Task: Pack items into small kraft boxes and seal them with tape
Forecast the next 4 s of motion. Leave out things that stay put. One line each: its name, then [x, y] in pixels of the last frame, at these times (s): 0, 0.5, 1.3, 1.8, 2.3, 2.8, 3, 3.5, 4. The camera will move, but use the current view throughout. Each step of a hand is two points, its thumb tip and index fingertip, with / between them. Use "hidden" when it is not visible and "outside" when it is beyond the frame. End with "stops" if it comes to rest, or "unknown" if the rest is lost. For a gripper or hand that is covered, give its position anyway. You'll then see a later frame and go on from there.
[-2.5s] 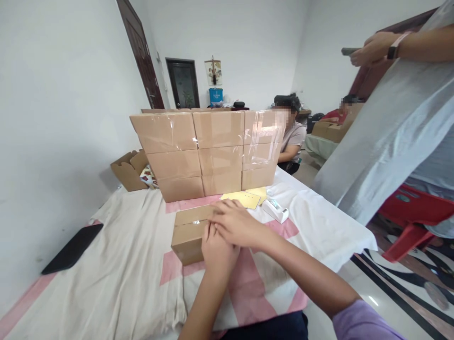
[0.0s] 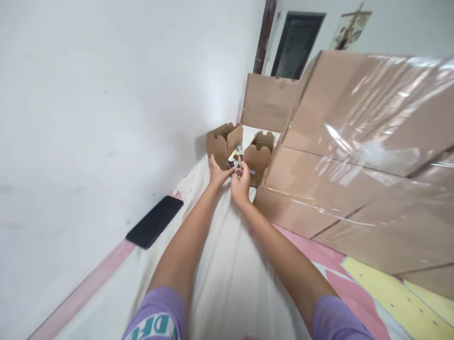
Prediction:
right hand: [234, 173]/[238, 161] [242, 168]/[251, 151] [240, 184]/[244, 172] [241, 182]/[256, 173] stops

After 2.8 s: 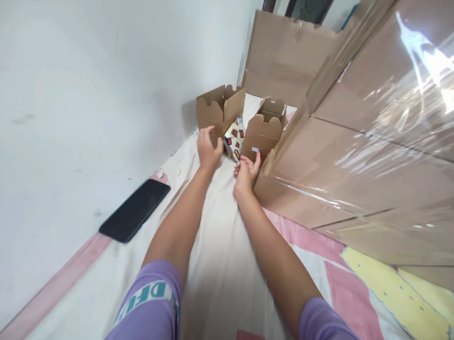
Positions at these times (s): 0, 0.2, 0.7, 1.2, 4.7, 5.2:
cream snack packet with brown squares: [235, 138] [239, 127] [235, 132] [234, 131] hidden [235, 135]
left hand: [223, 138]/[216, 128] [246, 142]/[245, 127] [247, 146]/[248, 136] [247, 146]/[248, 137] [271, 207]/[260, 212] [203, 128]/[199, 124]
right hand: [242, 162]/[259, 153] [242, 162]/[259, 153] [242, 163]/[258, 155] [242, 164]/[260, 154] [275, 304]/[278, 314] [226, 157]/[239, 143]

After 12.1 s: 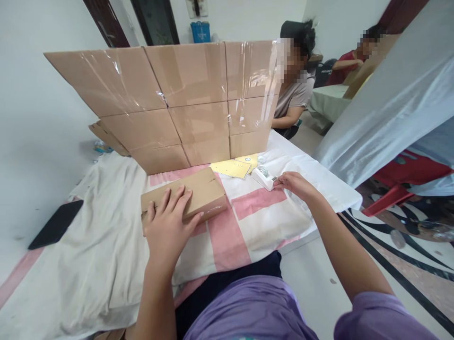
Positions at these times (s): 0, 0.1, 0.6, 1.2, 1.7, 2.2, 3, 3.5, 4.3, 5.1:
small kraft box: [186, 200] [186, 201] [184, 200] [185, 199] [185, 198] [186, 201] [200, 201] stops
left hand: [197, 209]/[190, 192] [197, 209]/[190, 192] [197, 210]/[192, 190] [197, 208]/[190, 190] [198, 208]/[190, 189] [198, 207]/[190, 189] [216, 205]/[207, 186] [222, 208]/[216, 190] [219, 206]/[210, 188] [215, 210]/[214, 190]
right hand: [276, 176]/[285, 182] [275, 176]/[285, 182] [275, 182]/[277, 183] [275, 180]/[276, 181] [274, 182]/[279, 183] [273, 183]/[284, 184] [230, 186]/[234, 182] [221, 187]/[224, 165] [213, 185]/[214, 187] [220, 184]/[212, 177]

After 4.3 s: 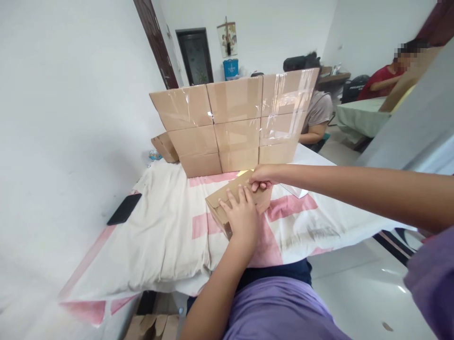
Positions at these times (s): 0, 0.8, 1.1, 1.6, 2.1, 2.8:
small kraft box: [238, 199] [240, 199] [237, 195] [235, 191] stops
small white label: hidden hidden hidden hidden [275, 167] [262, 187]
left hand: [254, 204]/[246, 188] [251, 206]/[249, 190] [242, 201]/[241, 185] [235, 202]/[239, 186] [236, 202]/[237, 186] [226, 205]/[233, 189]
right hand: [248, 186]/[250, 186] [255, 185]/[247, 180] [268, 164]/[264, 162] [278, 170]/[274, 168] [276, 170]/[273, 170] [263, 188]/[266, 183]

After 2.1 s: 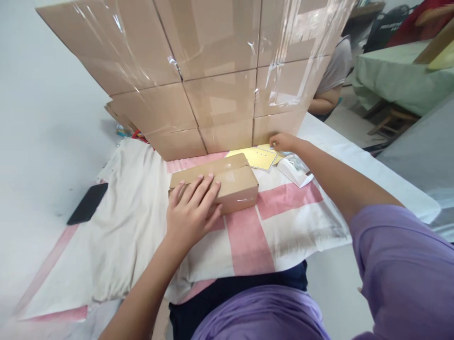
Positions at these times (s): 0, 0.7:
small white label: [273, 144] [254, 179]
left hand: [217, 203]/[218, 182] [206, 206]/[212, 187]
right hand: [275, 148]/[270, 149] [256, 181]/[260, 173]

